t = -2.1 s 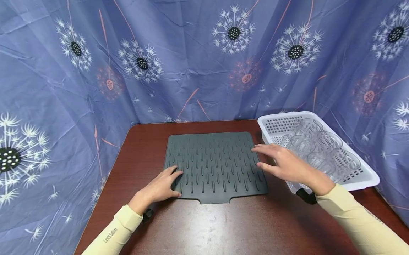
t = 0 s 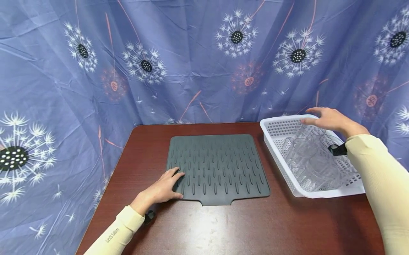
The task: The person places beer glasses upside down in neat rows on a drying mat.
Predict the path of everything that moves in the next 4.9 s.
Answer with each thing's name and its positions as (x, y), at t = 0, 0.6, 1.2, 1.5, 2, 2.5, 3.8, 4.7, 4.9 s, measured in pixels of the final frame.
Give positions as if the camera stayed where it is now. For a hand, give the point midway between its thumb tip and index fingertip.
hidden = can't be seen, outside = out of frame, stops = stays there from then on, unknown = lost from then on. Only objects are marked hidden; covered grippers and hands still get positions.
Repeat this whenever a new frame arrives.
clear beer mug with handle: (306, 137) (306, 137) (305, 137) (304, 137) (301, 133) (300, 126) (289, 118) (272, 125) (267, 127)
right hand: (309, 115) (310, 125) (310, 129) (310, 127) (309, 119) (309, 113) (307, 105) (291, 115) (286, 118)

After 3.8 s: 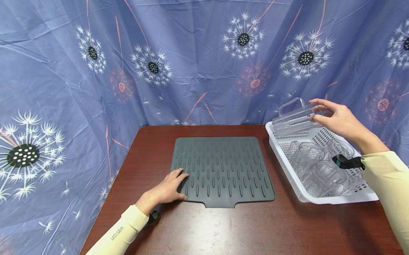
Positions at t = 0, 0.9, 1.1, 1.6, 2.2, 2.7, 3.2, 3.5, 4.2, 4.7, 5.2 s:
clear beer mug with handle: (295, 122) (277, 128) (272, 131) (262, 136) (247, 141) (237, 145) (235, 148) (235, 148) (233, 148) (229, 151) (226, 154)
right hand: (314, 108) (298, 118) (292, 121) (282, 127) (267, 132) (258, 138) (256, 140) (256, 140) (253, 141) (249, 143) (245, 146)

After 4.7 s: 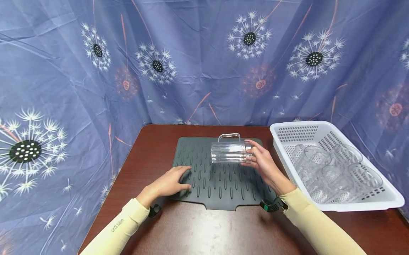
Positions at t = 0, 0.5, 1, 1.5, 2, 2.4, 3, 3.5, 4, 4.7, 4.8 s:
clear beer mug with handle: (231, 152) (228, 156) (223, 156) (217, 156) (214, 155) (210, 153) (202, 151) (196, 147) (193, 145) (189, 141) (189, 141)
left hand: (195, 177) (209, 157) (215, 151) (211, 150) (207, 147) (202, 144) (197, 142) (193, 138) (191, 134) (189, 131) (190, 131)
right hand: (253, 145) (248, 148) (243, 149) (238, 151) (234, 150) (233, 152) (247, 150) (268, 147) (295, 149) (320, 165) (320, 167)

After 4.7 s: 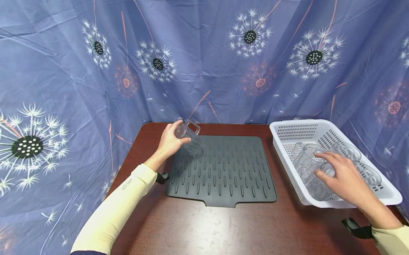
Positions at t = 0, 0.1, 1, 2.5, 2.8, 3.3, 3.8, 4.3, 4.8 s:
left hand: (190, 129) (190, 129) (189, 126) (194, 126) (195, 126) (196, 126) (193, 127) (186, 135) (189, 151)
right hand: (320, 162) (320, 164) (321, 168) (319, 172) stops

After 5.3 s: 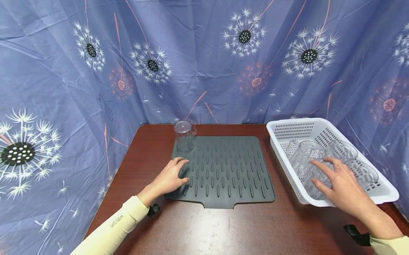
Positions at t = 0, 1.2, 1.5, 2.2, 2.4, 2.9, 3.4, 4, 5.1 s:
clear beer mug with handle: (321, 183) (321, 183) (322, 180) (329, 174) (330, 169) (326, 155) (305, 144) (280, 144) (257, 146)
left hand: (193, 171) (195, 183) stops
right hand: (316, 172) (321, 175) (325, 172) (338, 161) (341, 156) (340, 140) (324, 131) (299, 130) (274, 134)

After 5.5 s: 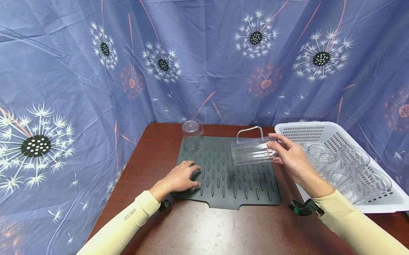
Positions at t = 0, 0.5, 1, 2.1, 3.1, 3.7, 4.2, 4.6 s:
clear beer mug with handle: (254, 152) (248, 155) (240, 159) (232, 160) (226, 151) (224, 146) (222, 142) (220, 139)
left hand: (204, 177) (216, 168) (223, 159) (223, 153) (223, 140) (225, 135) (225, 132) (225, 130)
right hand: (272, 139) (265, 144) (258, 147) (250, 152) (256, 153) (271, 151) (285, 149) (298, 146)

